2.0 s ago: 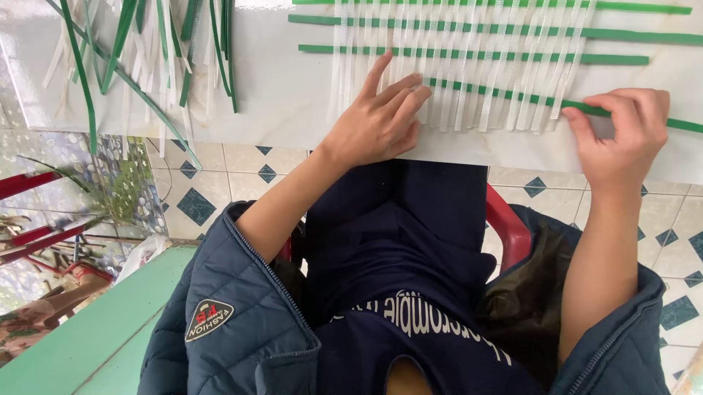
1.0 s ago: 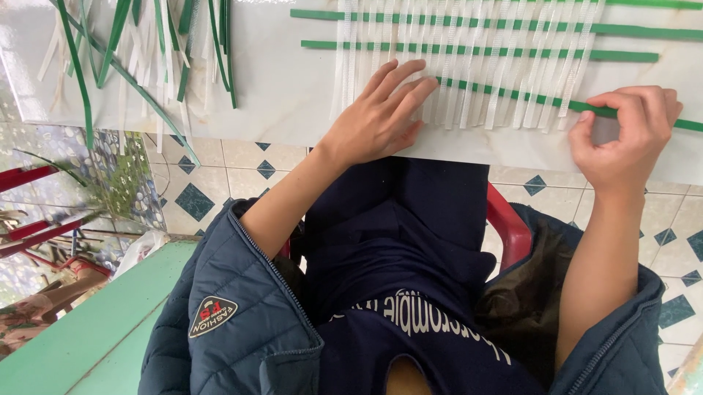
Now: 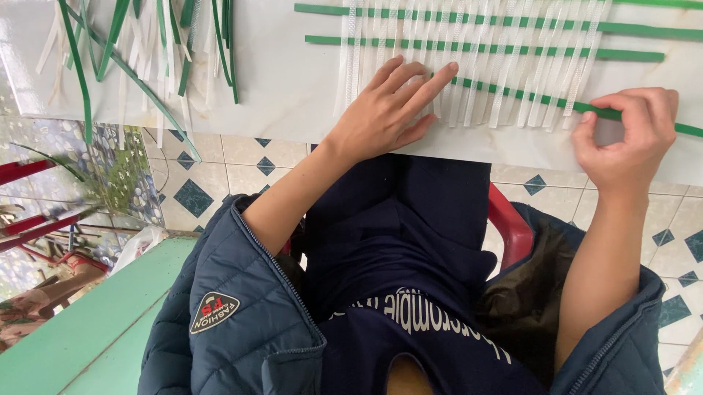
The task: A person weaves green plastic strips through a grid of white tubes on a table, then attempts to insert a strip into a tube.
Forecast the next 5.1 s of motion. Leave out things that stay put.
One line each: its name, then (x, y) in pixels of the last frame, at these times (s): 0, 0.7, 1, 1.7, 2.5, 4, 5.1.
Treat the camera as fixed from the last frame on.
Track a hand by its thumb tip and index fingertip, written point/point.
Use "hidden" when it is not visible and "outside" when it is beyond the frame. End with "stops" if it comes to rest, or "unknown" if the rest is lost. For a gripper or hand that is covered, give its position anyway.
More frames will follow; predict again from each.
left hand: (433, 111)/(451, 69) (419, 119)/(446, 62) (415, 112)/(445, 63) (403, 93)/(440, 65) (398, 96)/(443, 71) (401, 96)/(435, 87) (406, 97)/(428, 93)

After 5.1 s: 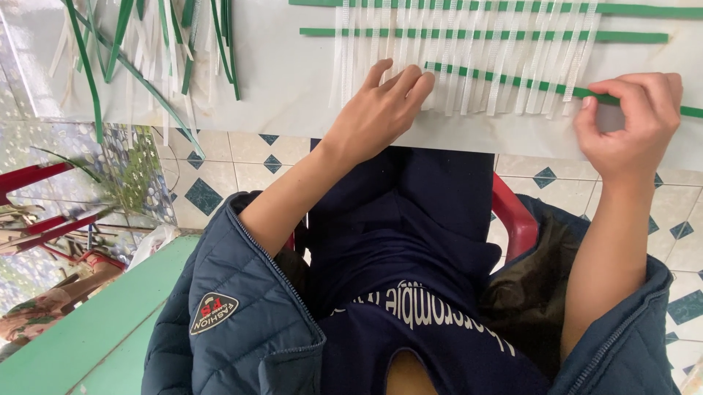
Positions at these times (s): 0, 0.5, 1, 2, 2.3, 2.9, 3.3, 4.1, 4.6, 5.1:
left hand: (400, 87)/(421, 83) (405, 90)/(426, 84) (397, 96)/(423, 87) (405, 91)/(424, 86) (396, 97)/(425, 86) (394, 86)/(425, 79) (395, 93)/(423, 94) (399, 86)/(439, 84) (400, 86)/(446, 76) (403, 89)/(439, 80)

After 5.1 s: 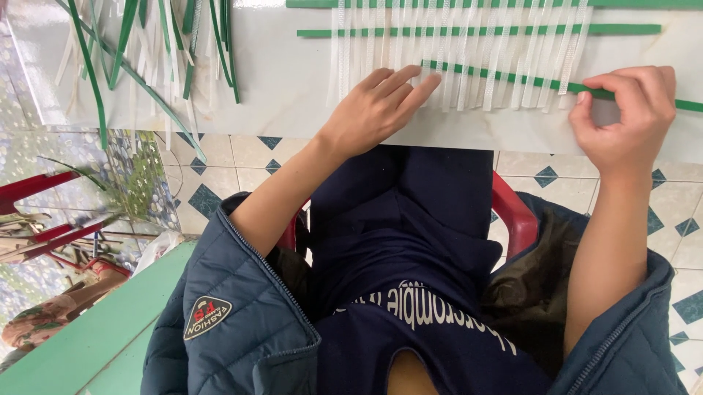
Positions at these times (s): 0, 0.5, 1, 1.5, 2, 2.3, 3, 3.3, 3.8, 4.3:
left hand: (399, 87)/(434, 77) (406, 89)/(429, 73) (402, 99)/(424, 80) (394, 103)/(415, 90) (395, 104)/(413, 101) (391, 103)/(417, 86) (397, 103)/(409, 58) (402, 97)/(392, 49) (406, 102)/(395, 59) (407, 103)/(402, 68)
right hand: (589, 91)/(590, 84) (590, 91)/(589, 86) (586, 90)/(585, 89) (575, 91)/(576, 88) (566, 87)/(587, 80) (592, 97)/(582, 83) (592, 89)/(587, 83) (592, 80)/(607, 76) (590, 87)/(589, 82) (594, 94)/(592, 87)

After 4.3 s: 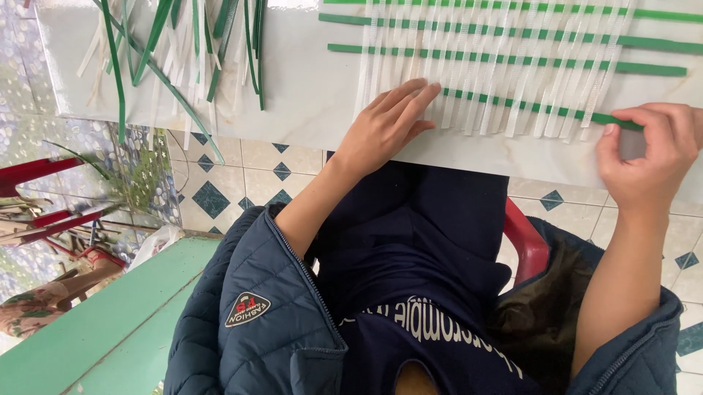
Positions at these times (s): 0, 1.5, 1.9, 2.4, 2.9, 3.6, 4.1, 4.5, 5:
left hand: (435, 120)/(435, 87) (440, 118)/(427, 77) (449, 112)/(423, 70) (444, 120)/(427, 73) (412, 126)/(429, 66) (403, 105)/(439, 77) (404, 96)/(438, 77) (412, 90)/(434, 80) (413, 96)/(438, 86)
right hand: (620, 125)/(618, 118) (618, 122)/(619, 116) (617, 120)/(617, 116) (609, 114)/(615, 113) (604, 110)/(621, 113) (607, 111)/(623, 113) stops

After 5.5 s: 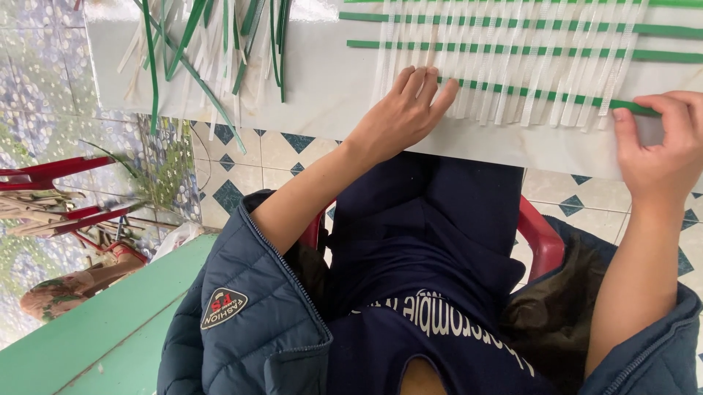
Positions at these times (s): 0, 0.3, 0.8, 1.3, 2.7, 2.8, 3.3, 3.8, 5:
left hand: (429, 92)/(448, 82) (430, 92)/(448, 78) (423, 81)/(437, 80) (425, 82)/(428, 81) (424, 88)/(423, 78) (423, 88)/(423, 78) (425, 90)/(425, 78) (424, 86)/(427, 79) (404, 94)/(425, 64)
right hand: (623, 102)/(640, 103) (623, 103)/(642, 102) (624, 103)/(642, 103) (622, 104)/(639, 104) (631, 105)/(625, 104) (626, 108)/(625, 104) (619, 105)/(623, 103) (622, 98)/(622, 95) (625, 101)/(627, 98)

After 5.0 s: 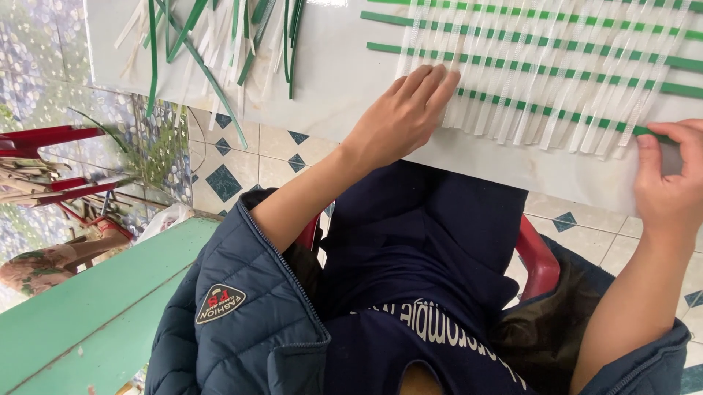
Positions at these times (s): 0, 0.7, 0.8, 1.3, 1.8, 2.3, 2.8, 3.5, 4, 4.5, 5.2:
left hand: (425, 103)/(454, 76) (428, 117)/(442, 98) (426, 117)/(442, 98) (433, 114)/(439, 93) (435, 109)/(440, 97) (413, 104)/(440, 83) (425, 106)/(436, 96) (430, 128)/(439, 91) (419, 130)/(442, 69) (412, 119)/(439, 82) (402, 104)/(418, 86)

